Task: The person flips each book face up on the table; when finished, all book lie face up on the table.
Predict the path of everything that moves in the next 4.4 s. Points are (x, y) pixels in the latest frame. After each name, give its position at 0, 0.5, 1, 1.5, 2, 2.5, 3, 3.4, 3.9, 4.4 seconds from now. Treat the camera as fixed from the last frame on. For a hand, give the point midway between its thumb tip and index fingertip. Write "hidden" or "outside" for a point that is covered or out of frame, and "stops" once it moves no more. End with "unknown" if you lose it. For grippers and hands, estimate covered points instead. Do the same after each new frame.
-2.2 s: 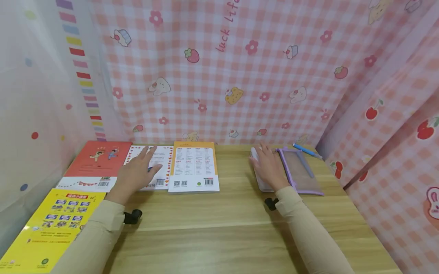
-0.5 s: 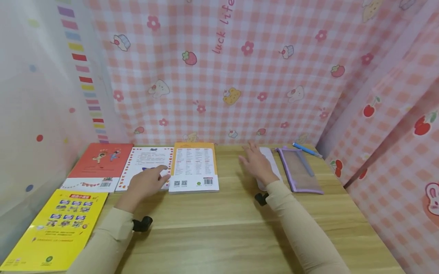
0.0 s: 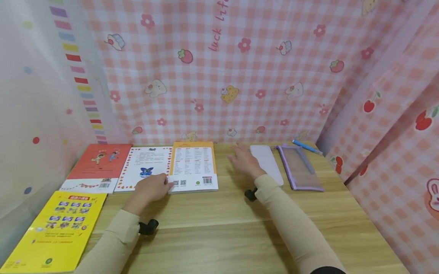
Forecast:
right hand: (228, 150) (218, 149) (209, 156) (208, 162) (210, 167) (208, 165) (209, 165) (209, 160) (210, 153) (207, 143)

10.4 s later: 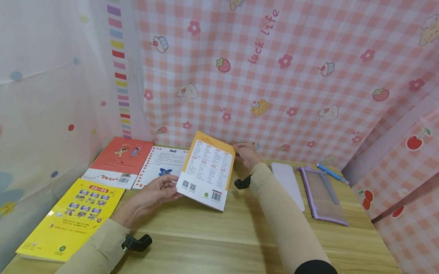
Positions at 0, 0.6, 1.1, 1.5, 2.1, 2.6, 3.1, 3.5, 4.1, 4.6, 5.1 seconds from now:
right hand: (232, 145) (231, 146) (231, 147) (231, 146) (230, 146) (230, 146) (228, 147) (227, 148) (227, 149) (226, 149) (223, 149)

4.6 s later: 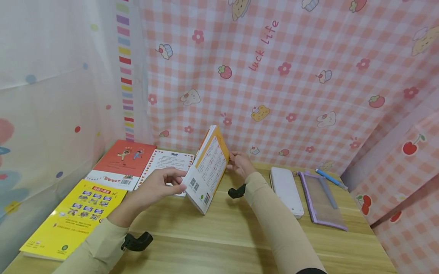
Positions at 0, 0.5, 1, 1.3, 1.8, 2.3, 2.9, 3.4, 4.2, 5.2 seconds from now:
orange and white book with illustrated front cover: (208, 169) (207, 172) (207, 171) (208, 173) (207, 174) (207, 175) (207, 175) (208, 181) stops
right hand: (227, 152) (223, 153) (223, 152) (223, 151) (222, 150) (222, 147) (221, 144) (221, 141) stops

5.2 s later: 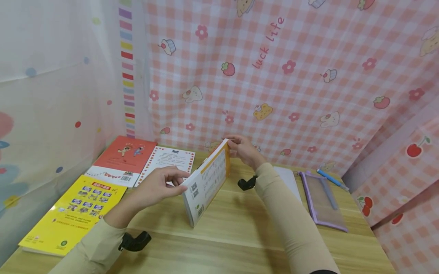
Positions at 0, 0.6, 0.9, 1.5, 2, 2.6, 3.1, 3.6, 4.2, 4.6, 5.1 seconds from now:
orange and white book with illustrated front cover: (207, 181) (208, 181) (208, 181) (208, 180) (208, 179) (208, 178) (210, 175) stops
left hand: (190, 181) (190, 187) (192, 205) (199, 217) (196, 214) (197, 213) (197, 207) (200, 203) (200, 203) (197, 207) (194, 207)
right hand: (224, 139) (225, 140) (226, 140) (225, 141) (225, 141) (225, 139) (230, 136) (232, 135) (234, 136) (234, 137) (235, 139)

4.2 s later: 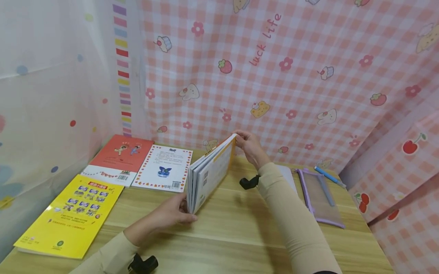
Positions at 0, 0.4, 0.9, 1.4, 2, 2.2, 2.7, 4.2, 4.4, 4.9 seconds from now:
left hand: (197, 202) (195, 206) (192, 206) (189, 209) (189, 202) (189, 200) (184, 194) stops

